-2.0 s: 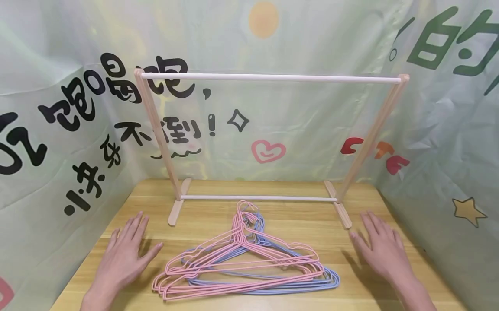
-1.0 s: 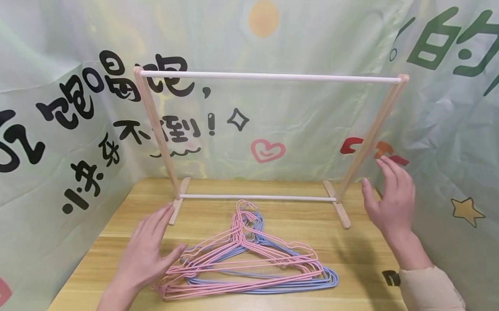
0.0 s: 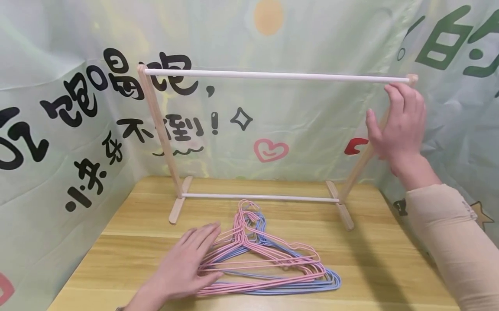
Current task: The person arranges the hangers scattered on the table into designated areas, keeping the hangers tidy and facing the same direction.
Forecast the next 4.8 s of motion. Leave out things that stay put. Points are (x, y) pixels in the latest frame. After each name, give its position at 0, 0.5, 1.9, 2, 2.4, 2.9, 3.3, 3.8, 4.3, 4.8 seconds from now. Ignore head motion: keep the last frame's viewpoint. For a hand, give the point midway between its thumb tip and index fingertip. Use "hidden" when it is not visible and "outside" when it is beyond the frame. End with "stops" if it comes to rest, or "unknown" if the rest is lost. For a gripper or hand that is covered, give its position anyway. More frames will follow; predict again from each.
pink wire hanger: (242, 251) (242, 251) (241, 249) (241, 249) (242, 247) (239, 236) (231, 219) (220, 199) (210, 177) (197, 151)
left hand: (225, 253) (232, 262) (232, 255) (232, 255) (231, 254) (224, 245) (215, 231) (204, 212) (193, 190) (180, 164)
right hand: (385, 96) (378, 81) (374, 77) stops

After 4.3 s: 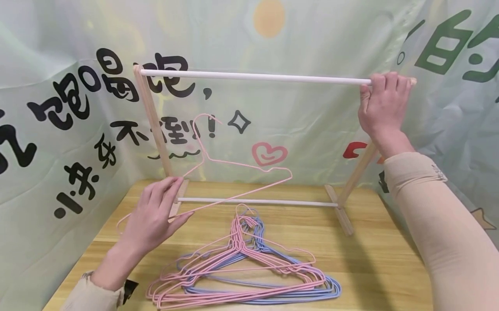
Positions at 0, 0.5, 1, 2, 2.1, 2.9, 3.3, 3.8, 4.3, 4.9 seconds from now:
pink wire hanger: (207, 182) (193, 156) (177, 135) (155, 132) (155, 132) (154, 138) (154, 138) (158, 133) stops
left hand: (190, 196) (176, 169) (163, 148) (142, 145) (142, 146) (143, 149) (142, 150) (149, 157) (172, 183) (207, 222)

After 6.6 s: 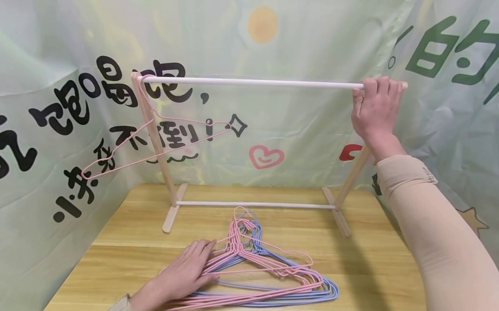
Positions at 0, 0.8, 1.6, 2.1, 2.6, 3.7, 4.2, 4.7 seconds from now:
pink wire hanger: (240, 257) (236, 251) (228, 228) (214, 202) (199, 161) (171, 125) (166, 132) (164, 138)
left hand: (222, 259) (218, 256) (208, 240) (194, 212) (177, 174) (155, 136) (151, 143) (150, 149)

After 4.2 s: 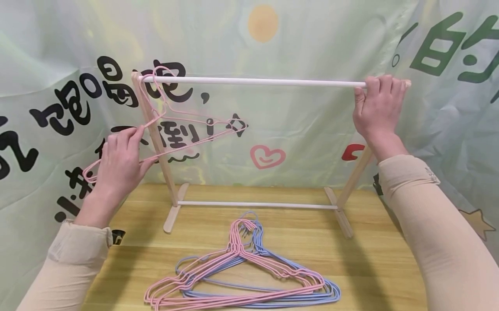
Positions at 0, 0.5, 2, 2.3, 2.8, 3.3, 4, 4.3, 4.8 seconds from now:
left hand: (151, 143) (151, 149) (144, 152) (144, 158) (159, 177) (187, 205) (219, 250) (225, 264) (228, 284)

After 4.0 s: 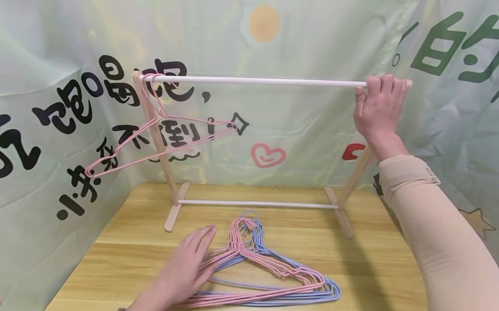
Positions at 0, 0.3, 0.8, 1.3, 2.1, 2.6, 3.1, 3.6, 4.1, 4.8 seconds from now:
pink wire hanger: (239, 272) (239, 272) (239, 272) (239, 273) (238, 271) (236, 261) (227, 240) (218, 221) (206, 194) (191, 160)
left hand: (219, 248) (226, 262) (228, 281) (227, 281) (226, 276) (219, 268) (211, 251) (201, 233) (190, 207) (174, 168)

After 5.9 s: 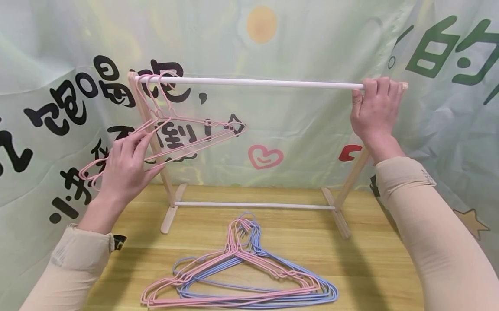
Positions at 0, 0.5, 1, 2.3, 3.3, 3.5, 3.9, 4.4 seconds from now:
left hand: (159, 150) (154, 151) (150, 147) (187, 196) (226, 272) (226, 279) (223, 282) (222, 277)

